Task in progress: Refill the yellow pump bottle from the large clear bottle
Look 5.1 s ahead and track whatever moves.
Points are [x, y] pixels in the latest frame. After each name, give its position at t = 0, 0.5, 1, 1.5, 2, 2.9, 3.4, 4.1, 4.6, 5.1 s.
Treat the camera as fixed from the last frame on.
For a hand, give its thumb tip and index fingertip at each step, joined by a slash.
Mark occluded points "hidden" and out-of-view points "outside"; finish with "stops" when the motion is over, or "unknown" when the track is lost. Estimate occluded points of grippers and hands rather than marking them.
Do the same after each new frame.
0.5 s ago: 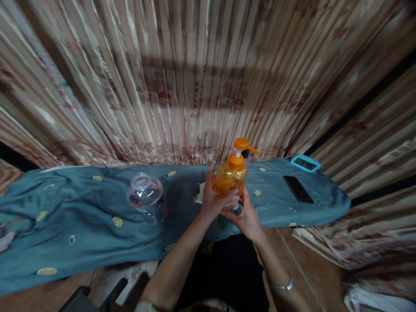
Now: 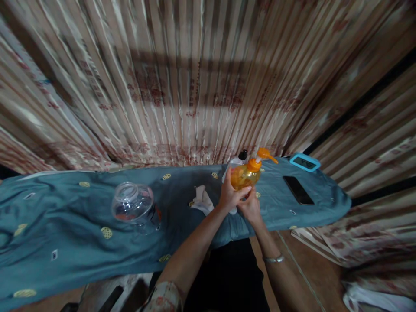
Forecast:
yellow pump bottle: [247, 174] [242, 176] [242, 178] [239, 178] stops
large clear bottle: [136, 207] [136, 207] [136, 207] [136, 207] [136, 207] [146, 206] [158, 219] [170, 217] [179, 219] [179, 219]
white bottle cap: [232, 209] [232, 209] [232, 209] [232, 209] [232, 210] [155, 192] [127, 203] [152, 212] [179, 209] [178, 210]
left hand: [251, 188]/[233, 166] [243, 204]/[227, 180] [206, 231]/[197, 208] [200, 221]/[191, 203] [170, 251]/[161, 234] [161, 219]/[139, 206] [166, 234]/[148, 216] [170, 236]/[155, 217] [173, 235]/[160, 215] [172, 236]/[161, 215]

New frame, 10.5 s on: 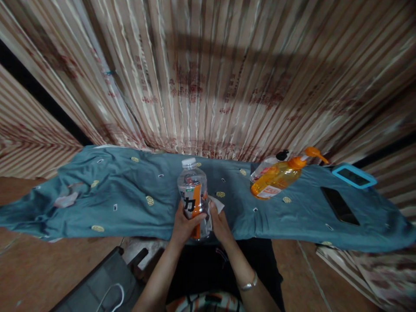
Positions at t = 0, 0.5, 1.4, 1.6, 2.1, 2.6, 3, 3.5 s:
large clear bottle: [194, 199] [216, 217] [193, 197] [192, 201] [186, 193] [189, 202] [176, 198] [144, 175]
white tissue: [216, 206] [216, 202] [215, 189] [213, 190] [205, 210] [207, 189] [205, 210] hidden
white bottle cap: [188, 162] [213, 168] [185, 181] [188, 186] [180, 168] [167, 174] [148, 167] [132, 153]
left hand: [205, 212]/[195, 199] [225, 231]/[216, 205] [210, 211]/[201, 198] [207, 212]/[198, 202] [198, 208]/[181, 195] [202, 220]/[189, 217] [188, 215]/[177, 210] [164, 186]/[146, 183]

